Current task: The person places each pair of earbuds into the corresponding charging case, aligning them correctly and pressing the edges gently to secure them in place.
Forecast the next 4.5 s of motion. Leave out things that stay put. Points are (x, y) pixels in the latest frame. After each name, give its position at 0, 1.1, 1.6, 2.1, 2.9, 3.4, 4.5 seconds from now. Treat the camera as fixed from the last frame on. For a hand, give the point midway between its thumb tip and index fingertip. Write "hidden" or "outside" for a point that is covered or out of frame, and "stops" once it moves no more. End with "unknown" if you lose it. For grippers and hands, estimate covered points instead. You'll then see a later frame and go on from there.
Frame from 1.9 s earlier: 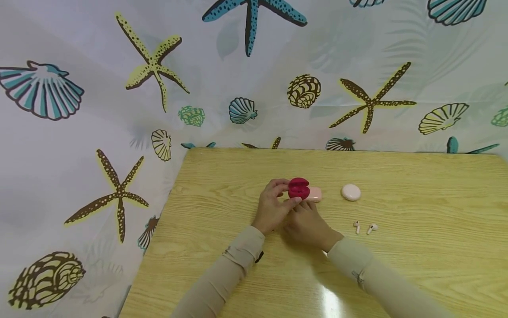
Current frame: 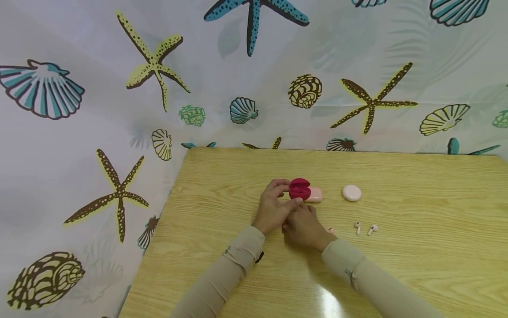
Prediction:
red earbud: hidden (323, 183) (310, 188) (309, 189) (309, 189) (309, 189) hidden
right hand: (286, 222) (321, 182) (311, 183) (309, 184) (310, 187) (310, 186) (305, 189)

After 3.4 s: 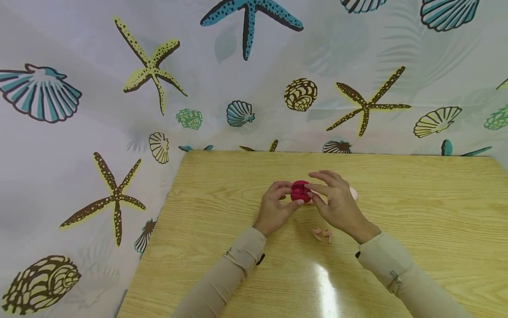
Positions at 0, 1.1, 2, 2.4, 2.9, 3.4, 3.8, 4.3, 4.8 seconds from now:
round red charging case: (300, 192) (302, 192) (301, 192) (300, 194) (301, 196) (297, 206) (295, 209) (285, 200) (275, 197)
left hand: (301, 196) (302, 197) (301, 196) (300, 195) (299, 195) (295, 205) (293, 208) (284, 199) (276, 194)
right hand: (306, 188) (301, 191) (300, 193) (300, 194) (300, 196) (298, 205) (295, 209) (304, 202) (320, 206)

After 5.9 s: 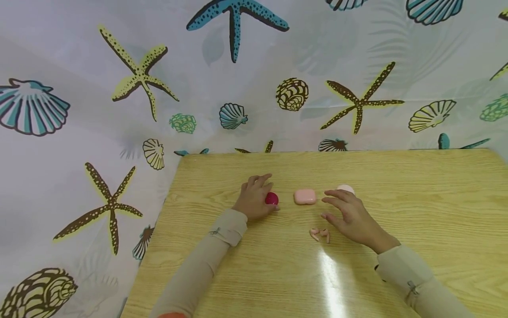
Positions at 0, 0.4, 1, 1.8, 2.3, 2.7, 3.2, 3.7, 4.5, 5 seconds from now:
left hand: (278, 194) (307, 186) (304, 196) (304, 194) (306, 196) (306, 198) stops
right hand: (322, 207) (322, 208) (322, 209) (319, 189) (308, 196) (309, 198) (306, 197) (308, 195) (306, 191) (310, 188)

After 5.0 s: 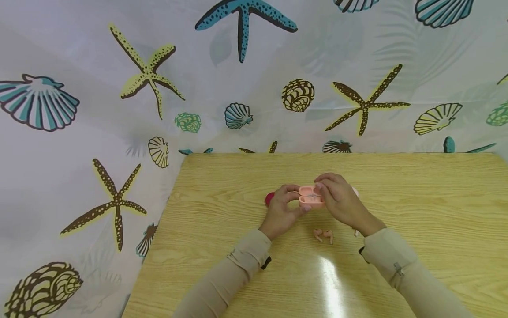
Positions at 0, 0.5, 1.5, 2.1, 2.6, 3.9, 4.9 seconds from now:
pink earbud: (317, 234) (317, 234) (315, 233) (312, 236) hidden hidden (312, 185)
right hand: (315, 189) (316, 184) (314, 229) (310, 230) (313, 226) (315, 222) (310, 186)

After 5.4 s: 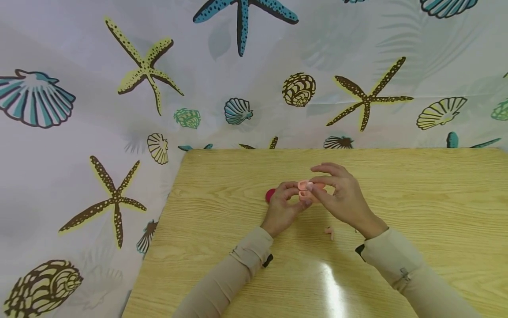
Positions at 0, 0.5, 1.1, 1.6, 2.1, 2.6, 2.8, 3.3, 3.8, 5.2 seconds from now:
pink earbud: (310, 185) (306, 188) (303, 187) (303, 188) (302, 185) (299, 185) (299, 184) (299, 184) (298, 184) (306, 190)
right hand: (307, 186) (305, 186) (303, 187) (302, 185) (303, 183) (298, 183) (297, 183) (298, 182) (296, 183) (309, 186)

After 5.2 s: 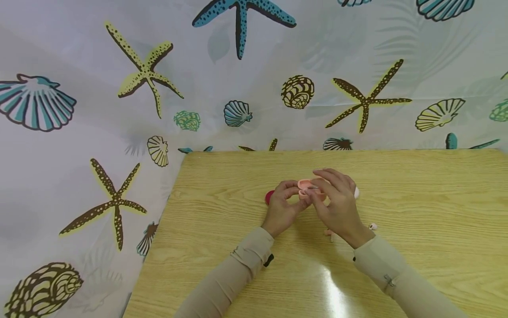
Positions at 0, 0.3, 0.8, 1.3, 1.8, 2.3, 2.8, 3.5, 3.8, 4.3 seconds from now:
pink earbud: (328, 233) (328, 233) (328, 233) (328, 233) (328, 234) (328, 232) (342, 197) (330, 184) (326, 186) (323, 190)
right hand: (308, 187) (331, 185) (331, 220) (326, 226) (326, 230) (327, 226) (339, 197) (328, 183) (325, 186) (322, 188)

